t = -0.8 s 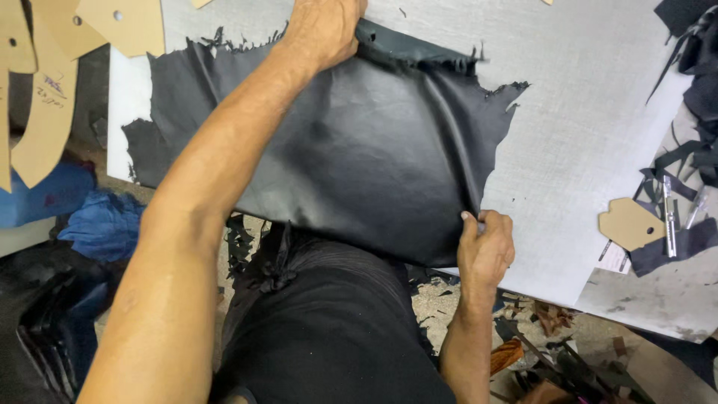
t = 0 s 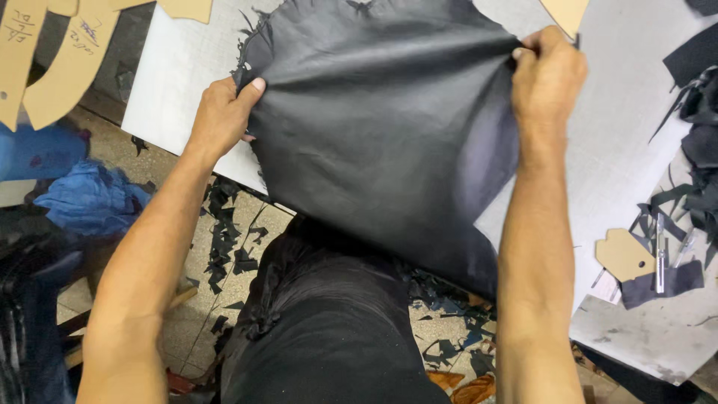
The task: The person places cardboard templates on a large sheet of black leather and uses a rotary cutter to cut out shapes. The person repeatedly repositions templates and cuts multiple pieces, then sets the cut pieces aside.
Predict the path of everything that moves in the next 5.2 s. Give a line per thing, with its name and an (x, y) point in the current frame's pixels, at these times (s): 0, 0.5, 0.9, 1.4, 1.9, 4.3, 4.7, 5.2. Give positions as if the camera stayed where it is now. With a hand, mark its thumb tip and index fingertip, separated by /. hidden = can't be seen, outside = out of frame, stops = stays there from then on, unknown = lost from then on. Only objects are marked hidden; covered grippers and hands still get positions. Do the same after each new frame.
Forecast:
black leather sheet with ragged edges: (376, 123) (360, 123) (370, 119) (370, 113) (340, 75) (365, 139) (358, 120) (358, 120)
wide curved cardboard template: hidden hidden hidden hidden hidden hidden (328, 213) (483, 132)
left hand: (259, 84)/(255, 103) (265, 124)/(243, 130) (256, 120)/(249, 120) (259, 122)/(253, 121) (258, 125)/(252, 123) unknown
right hand: (526, 47)/(531, 41) (448, 141)/(502, 118) (285, 89)/(334, 50) (336, 154)/(372, 113) (473, 91)/(527, 59) (521, 63)/(539, 34) (431, 226)/(439, 197) (564, 185)/(576, 170)

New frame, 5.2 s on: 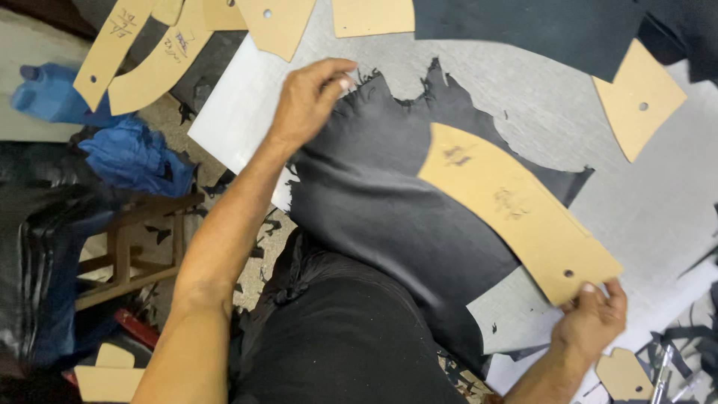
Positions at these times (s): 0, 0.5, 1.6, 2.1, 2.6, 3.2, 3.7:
black leather sheet with ragged edges: (398, 208) (407, 211) (415, 205) stops
wide curved cardboard template: (518, 208) (478, 185) (462, 173) (462, 168) (461, 164) (479, 170) (489, 176)
silver metal cutter: (662, 374) (662, 374) (662, 374) (662, 374) (662, 390) (561, 223) (410, 107)
left hand: (350, 85)/(357, 71) (364, 152)/(365, 125) (371, 180)/(366, 137) (370, 173)/(366, 130) (377, 223)/(378, 203) (446, 223)/(446, 169) (450, 230)/(456, 190)
right hand: (584, 282)/(599, 272) (558, 240)/(568, 227) (520, 256)/(529, 248) (521, 246)/(530, 238) (652, 393)/(672, 390) (564, 245)/(577, 228) (418, 137)/(403, 114)

